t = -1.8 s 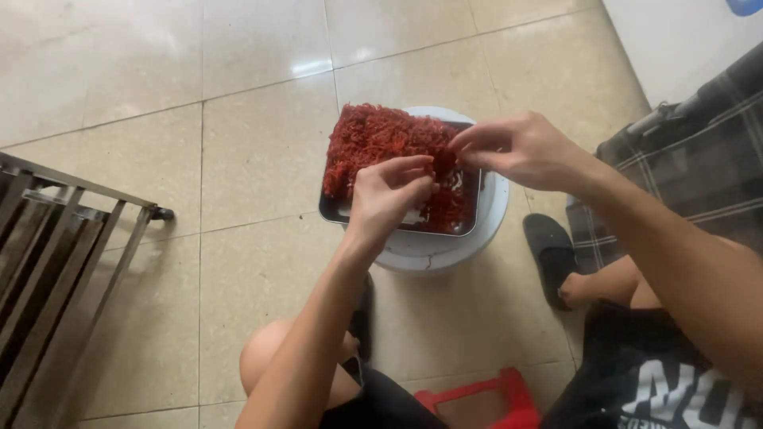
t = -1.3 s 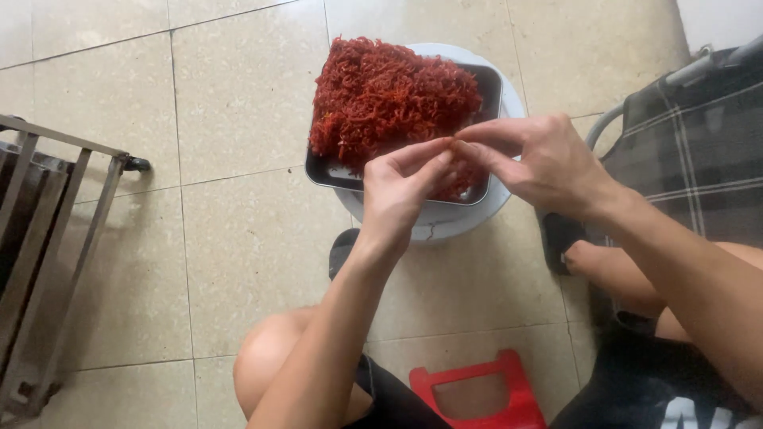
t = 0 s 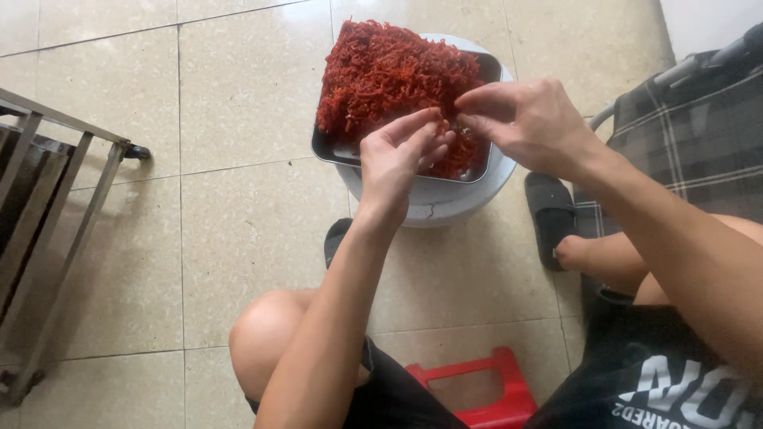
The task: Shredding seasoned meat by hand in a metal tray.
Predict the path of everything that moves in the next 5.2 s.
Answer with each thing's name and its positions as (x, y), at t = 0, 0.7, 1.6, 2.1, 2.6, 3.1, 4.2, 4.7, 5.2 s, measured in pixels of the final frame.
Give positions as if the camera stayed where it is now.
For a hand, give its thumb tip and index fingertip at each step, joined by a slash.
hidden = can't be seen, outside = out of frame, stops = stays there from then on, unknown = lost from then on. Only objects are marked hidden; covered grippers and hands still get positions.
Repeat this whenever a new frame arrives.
piece of red seasoned meat: (446, 118) (445, 119) (454, 110) (450, 113) (449, 119) (427, 114) (444, 116) (450, 120) (439, 111)
left hand: (430, 127)/(434, 111) (450, 132)/(434, 99) (445, 122)/(452, 116) (446, 125)/(450, 119) (443, 133)/(444, 127) (420, 120)/(421, 115) (441, 125)/(440, 119) (448, 128)/(449, 125) (428, 120)/(429, 115)
right hand: (468, 122)/(456, 103) (461, 125)/(451, 118) (461, 109)/(461, 105) (457, 116)/(454, 109) (466, 125)/(457, 119) (476, 88)/(475, 88) (478, 83)/(475, 77) (464, 125)/(454, 116) (460, 113)/(456, 108)

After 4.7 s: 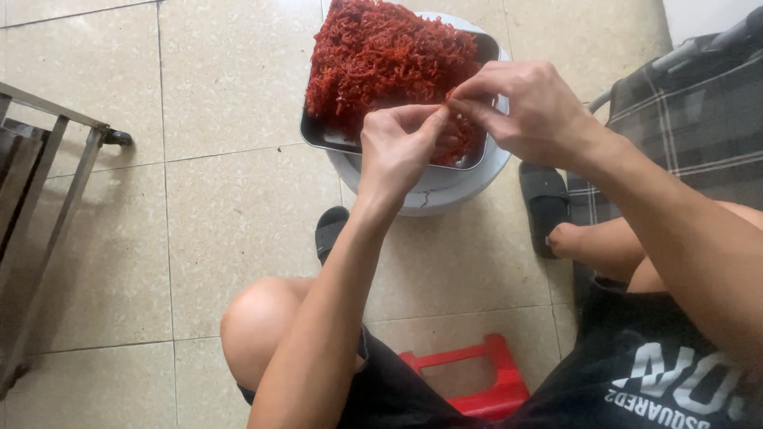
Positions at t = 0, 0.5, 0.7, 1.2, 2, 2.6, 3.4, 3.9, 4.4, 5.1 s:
piece of red seasoned meat: (448, 104) (436, 94) (417, 91) (429, 86) (426, 88) (448, 88) (447, 85) (450, 89) (447, 85) (455, 289)
left hand: (446, 112)/(447, 109) (425, 104)/(426, 98) (404, 103)/(409, 99) (422, 95)/(424, 90) (418, 94)/(419, 89) (443, 103)/(439, 91) (439, 100)/(437, 84) (445, 103)/(446, 84) (442, 101)/(438, 86) (461, 295)/(455, 294)
right hand: (463, 109)/(453, 100) (459, 97)/(455, 91) (466, 81)/(462, 72) (461, 107)/(458, 85) (475, 70)/(469, 67) (457, 87)/(462, 91) (470, 86)/(461, 82) (462, 98)/(453, 90) (467, 84)/(463, 83) (462, 288)/(456, 290)

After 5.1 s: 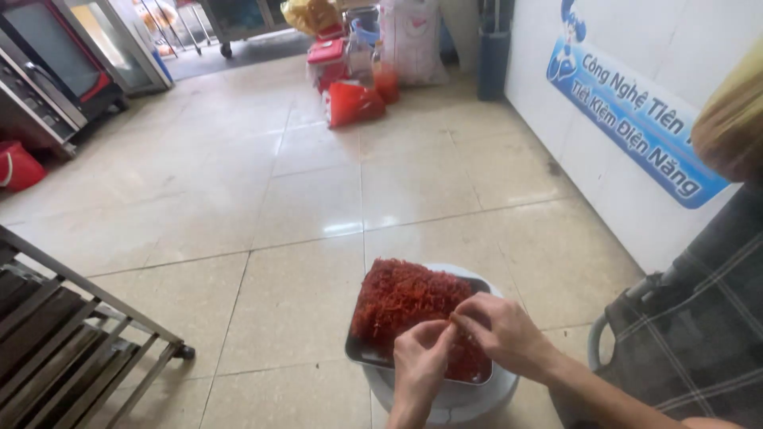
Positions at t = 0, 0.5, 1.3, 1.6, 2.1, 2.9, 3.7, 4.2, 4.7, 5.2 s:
piece of red seasoned meat: (452, 322) (449, 326) (437, 159) (465, 170) (463, 148) (451, 140) (434, 143) (443, 154) (450, 166) hidden
left hand: (457, 327)/(453, 326) (446, 335)/(448, 331) (434, 162)/(429, 160) (469, 173)/(456, 173) (461, 161)/(456, 146) (458, 154)/(457, 143) (431, 149)/(431, 145) (437, 163)/(439, 163) (436, 176)/(436, 176) (456, 176)/(454, 176)
right hand: (459, 320)/(453, 323) (452, 326)/(451, 334) (462, 126)/(464, 128) (463, 130)/(462, 125) (464, 136)/(464, 133) (457, 143)/(454, 138) (468, 119)/(471, 124) (459, 157)/(453, 150) (465, 161)/(471, 154) (466, 93)/(474, 75)

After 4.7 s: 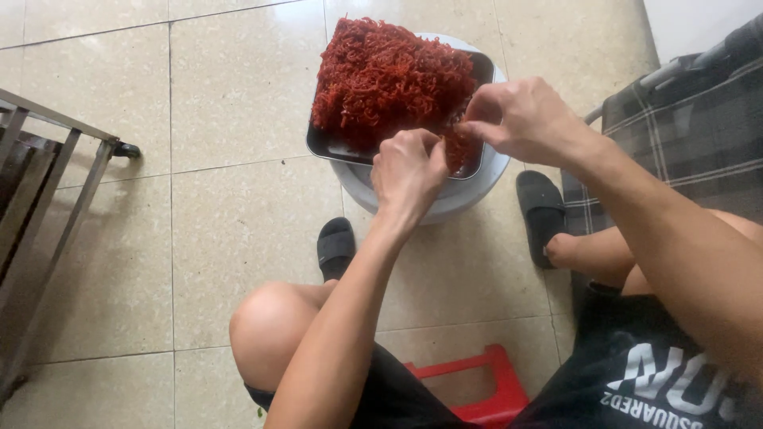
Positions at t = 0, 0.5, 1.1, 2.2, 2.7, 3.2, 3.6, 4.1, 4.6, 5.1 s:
piece of red seasoned meat: hidden hidden hidden (444, 78) (434, 100) (437, 93) (441, 97) (441, 92) (444, 91) (435, 97)
left hand: (436, 145)/(436, 145) (456, 145)/(455, 145) (454, 120)/(440, 106) (434, 85)/(449, 79) (407, 89)/(437, 87) (427, 90)/(435, 94) (428, 93)/(442, 100) (428, 92)/(438, 95) (433, 95)/(446, 95) (419, 92)/(435, 96)
right hand: (467, 129)/(473, 123) (471, 55)/(480, 37) (463, 52)/(461, 45) (459, 80)/(445, 76) (457, 79)/(448, 85) (467, 77)/(460, 85) (462, 99)/(459, 98) (468, 83)/(461, 99) (456, 86)/(444, 87) (460, 102)/(456, 88)

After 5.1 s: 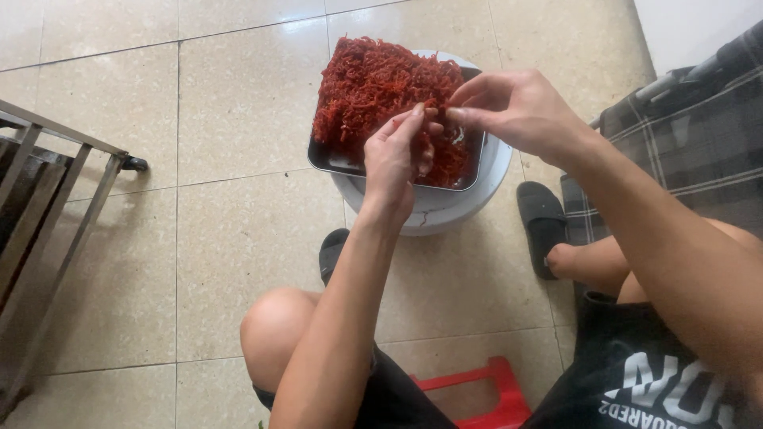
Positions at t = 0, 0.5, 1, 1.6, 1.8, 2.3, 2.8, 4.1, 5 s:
piece of red seasoned meat: (432, 113) (446, 111) (441, 121) (453, 114) (452, 108) (454, 115) (457, 136) hidden hidden
left hand: (416, 109)/(432, 112) (436, 113)/(448, 125) (431, 116)/(444, 129) (448, 121)/(456, 120) (442, 120)/(456, 116) (446, 124)/(459, 122) (451, 142)/(442, 159) (440, 116)/(448, 106) (435, 119)/(446, 112)
right hand: (456, 118)/(453, 104) (462, 92)/(457, 103) (462, 99)/(458, 120) (455, 101)/(449, 105) (458, 92)/(448, 108) (464, 88)/(459, 102) (461, 131)/(458, 121) (457, 93)/(441, 92) (459, 95)/(451, 107)

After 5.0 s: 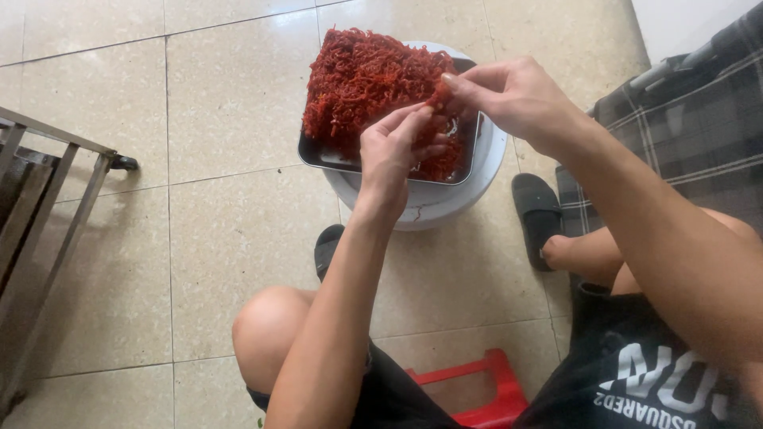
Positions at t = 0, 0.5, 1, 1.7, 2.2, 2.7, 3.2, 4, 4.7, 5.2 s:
piece of red seasoned meat: (439, 99) (438, 101) (428, 103) (426, 98) (432, 97) (435, 113) (444, 96) (430, 110) (436, 105) (429, 111)
right hand: (448, 86)/(440, 99) (449, 77)/(445, 88) (450, 80)/(445, 90) (433, 102)/(430, 103) (444, 88)/(439, 92) (465, 70)/(451, 70) (454, 86)/(442, 89) (446, 113)/(439, 110) (444, 111)/(440, 104) (461, 76)/(457, 70)

